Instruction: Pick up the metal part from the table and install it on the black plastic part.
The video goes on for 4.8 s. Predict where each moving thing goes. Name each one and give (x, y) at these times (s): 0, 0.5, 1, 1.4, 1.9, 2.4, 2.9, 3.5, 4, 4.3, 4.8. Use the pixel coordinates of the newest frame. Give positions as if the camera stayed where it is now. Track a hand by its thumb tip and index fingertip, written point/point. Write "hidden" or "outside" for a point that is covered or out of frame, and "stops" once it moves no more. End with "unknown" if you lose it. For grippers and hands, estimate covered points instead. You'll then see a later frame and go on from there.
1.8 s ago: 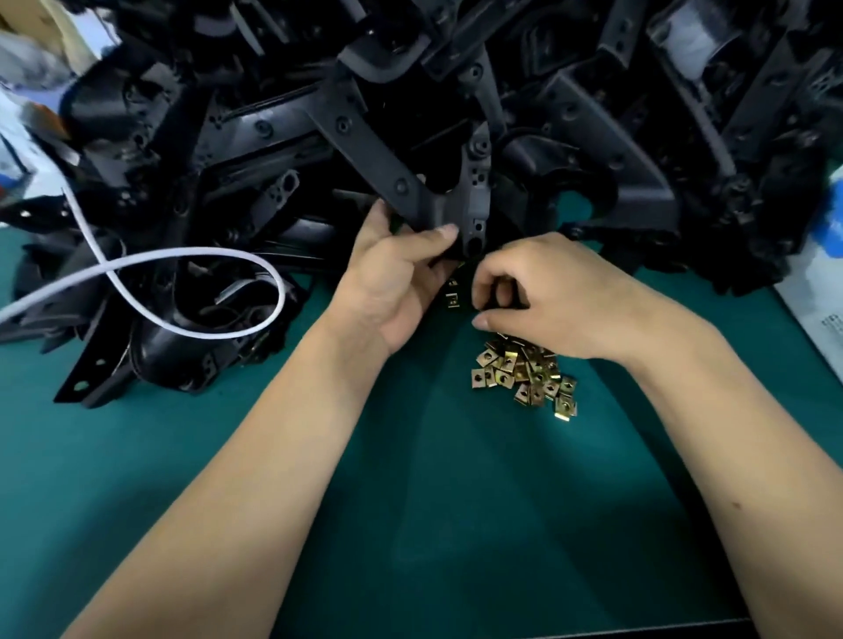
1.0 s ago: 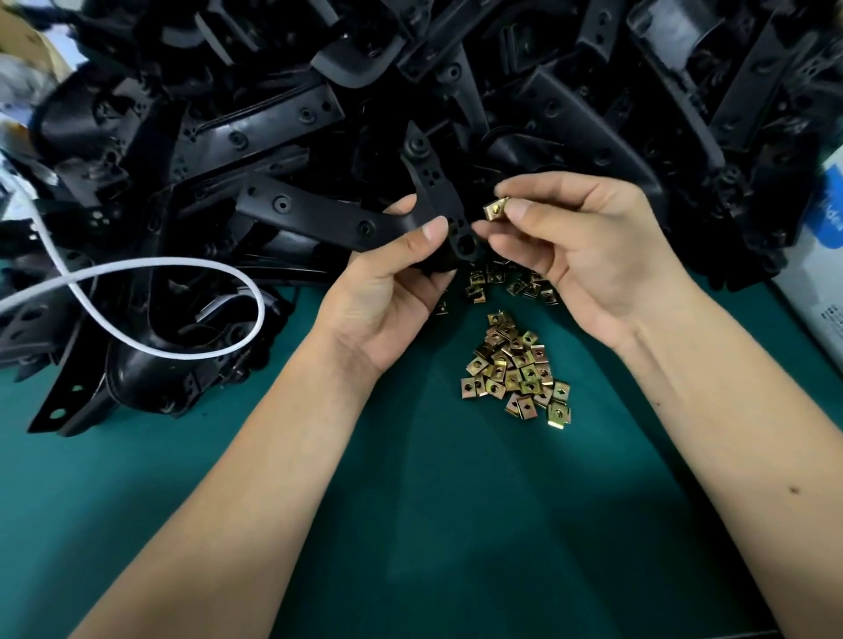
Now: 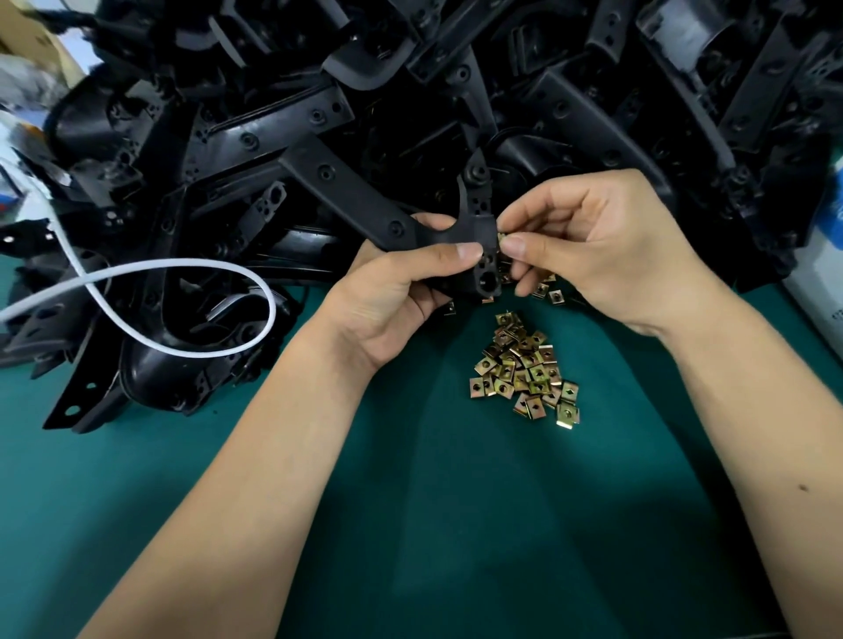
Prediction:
black plastic bracket: (406, 233) (406, 232) (411, 233) (399, 231) (442, 337) (442, 337) (442, 337) (339, 214) (308, 222) (308, 221) (298, 223)
brass clip nut: (502, 241) (501, 233) (508, 238) (496, 228) (499, 225) (499, 249) (500, 235) (459, 260) (434, 270) (432, 270) (430, 262)
left hand: (473, 255)/(455, 222) (486, 260)/(450, 226) (490, 262)/(455, 224) (473, 233)/(451, 222) (466, 221)/(445, 179) (477, 262)/(487, 242) (423, 229)/(381, 202) (340, 202)/(338, 221) (315, 204)/(312, 233) (315, 204)/(311, 231) (309, 206)/(305, 233)
right hand: (505, 247)/(500, 235) (507, 237)/(501, 226) (507, 254)/(503, 231) (495, 245)/(491, 228) (509, 237)/(502, 215) (507, 261)/(500, 242) (512, 246)/(495, 225) (469, 275)/(456, 254) (443, 280)/(439, 264) (444, 263)/(436, 275) (443, 259)/(437, 273)

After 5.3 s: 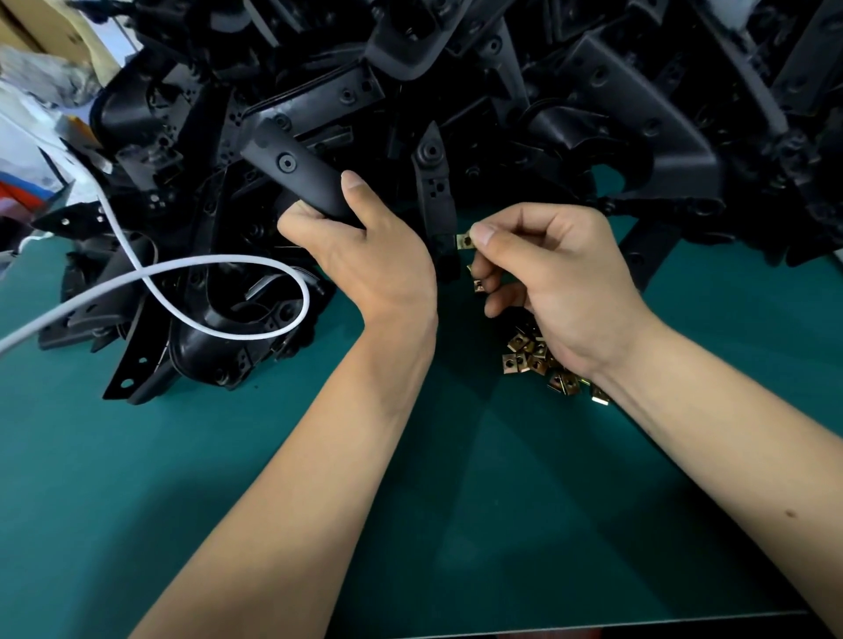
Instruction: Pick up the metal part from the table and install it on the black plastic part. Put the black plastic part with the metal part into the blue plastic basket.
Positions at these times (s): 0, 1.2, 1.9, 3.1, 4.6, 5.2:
black plastic bracket: (336, 196) (343, 160) (365, 179) (398, 192) outside outside
brass clip nut: (465, 241) (449, 255) (462, 261) (478, 280) hidden hidden
brass clip nut: hidden hidden (499, 205) (483, 224) hidden hidden
left hand: (342, 184)/(338, 211) (349, 169)/(335, 179) (376, 173)/(362, 192) (413, 185)/(389, 194) outside outside
right hand: (477, 237)/(471, 250) (495, 244)/(501, 253) (510, 197)/(494, 198) (497, 220)/(516, 182) outside outside

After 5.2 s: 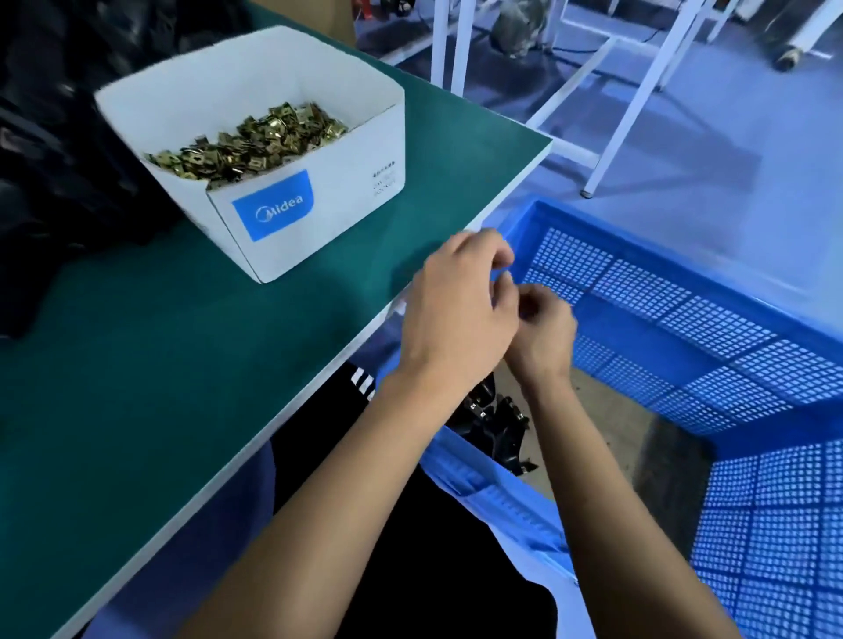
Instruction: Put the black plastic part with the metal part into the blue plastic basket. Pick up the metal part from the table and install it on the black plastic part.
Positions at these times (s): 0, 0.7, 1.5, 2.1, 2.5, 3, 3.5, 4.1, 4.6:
left hand: (495, 270)/(506, 262) outside outside outside outside outside outside outside outside
right hand: (499, 298)/(499, 305) outside outside outside outside outside outside outside outside

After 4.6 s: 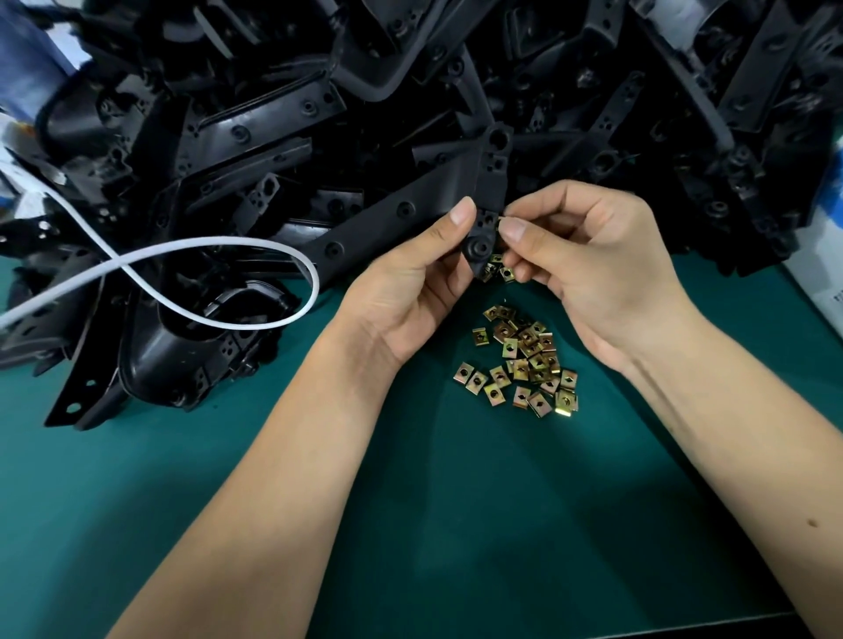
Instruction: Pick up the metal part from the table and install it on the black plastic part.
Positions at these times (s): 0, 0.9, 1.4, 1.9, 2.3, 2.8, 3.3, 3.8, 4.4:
black plastic bracket: (418, 204) (430, 209) (408, 188) (378, 190) (419, 200) (428, 202) (430, 208) (436, 210) (447, 184)
brass clip nut: (499, 224) (500, 224) (485, 237) (444, 205) (484, 227) (495, 237) (491, 248) stops
brass clip nut: (481, 336) (481, 336) (481, 336) (472, 319) (521, 190) (529, 187) (524, 199) (516, 202) (529, 207)
left hand: (472, 208)/(484, 216) (483, 217)/(499, 225) (479, 225)/(473, 231) (437, 198)/(446, 212) (471, 217)/(490, 225) (483, 226)/(500, 233) (483, 235)/(505, 241) (497, 245)/(509, 251) (497, 226)/(477, 229)
right hand: (503, 233)/(505, 226) (506, 232)/(525, 202) (496, 231)/(522, 200) (469, 310)/(477, 315) (536, 197)/(527, 204) (540, 197)/(532, 201) (525, 206)/(532, 222) (522, 199)/(536, 236) (540, 164)/(525, 241)

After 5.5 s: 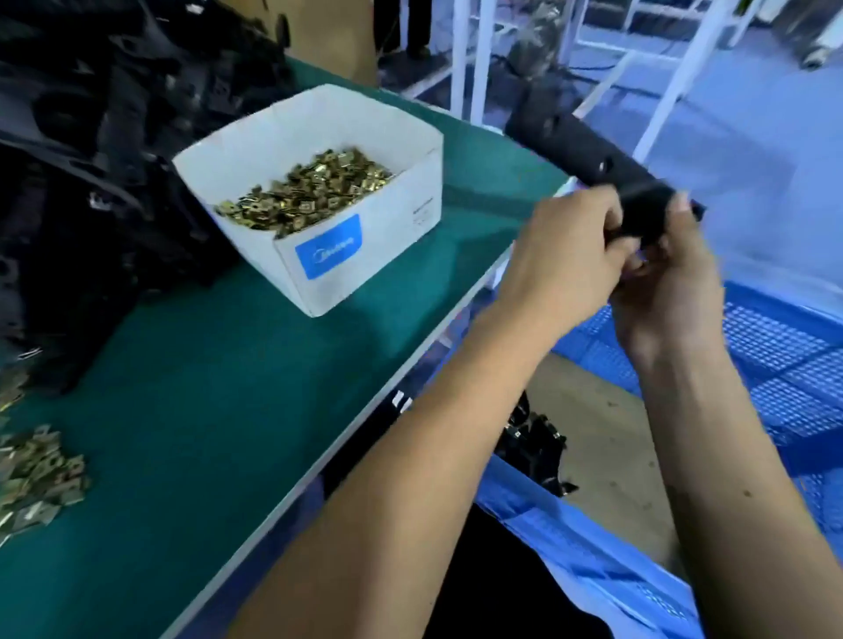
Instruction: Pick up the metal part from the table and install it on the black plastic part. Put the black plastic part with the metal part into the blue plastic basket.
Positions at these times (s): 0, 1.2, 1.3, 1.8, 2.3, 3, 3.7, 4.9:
black plastic bracket: (609, 171) (477, 433) (477, 433) hidden hidden hidden hidden hidden
left hand: (619, 244)/(605, 242) (473, 140)/(487, 128) (266, 128)/(280, 114) outside outside outside outside outside
right hand: (666, 202)/(631, 204) (502, 137)/(491, 156) (333, 108)/(318, 133) outside outside outside outside outside

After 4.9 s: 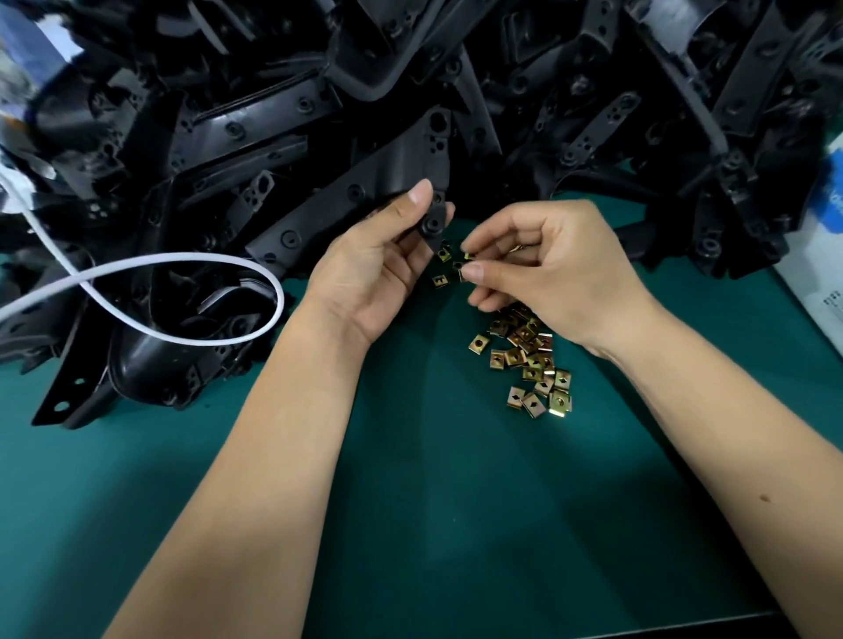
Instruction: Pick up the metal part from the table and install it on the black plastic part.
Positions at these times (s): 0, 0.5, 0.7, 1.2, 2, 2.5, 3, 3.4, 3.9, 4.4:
black plastic bracket: (367, 186) (395, 187) (401, 188) (406, 189) (405, 188) (417, 189) (355, 177) (377, 180) (405, 191) (400, 190)
brass clip nut: (465, 270) (484, 220) (487, 216) (491, 214) (488, 212) (493, 213) (430, 189) (450, 215) (466, 239) (464, 234)
brass clip nut: (478, 344) (478, 344) (478, 344) (478, 344) (478, 344) (478, 344) (477, 343) (492, 209) (500, 192) (498, 193)
left hand: (430, 194)/(434, 199) (452, 200)/(454, 207) (459, 201)/(464, 208) (463, 202)/(464, 209) (463, 199)/(465, 207) (485, 216)/(475, 217) (418, 178)/(434, 189) (435, 211)/(438, 208) (456, 227)/(458, 229) (455, 219)/(462, 227)
right hand: (468, 271)/(469, 256) (494, 221)/(497, 204) (497, 220)/(499, 202) (503, 215)/(506, 201) (501, 215)/(507, 203) (496, 223)/(508, 211) (464, 363)/(464, 338) (491, 212)/(497, 214) (499, 207)/(500, 194) (505, 210)/(499, 198)

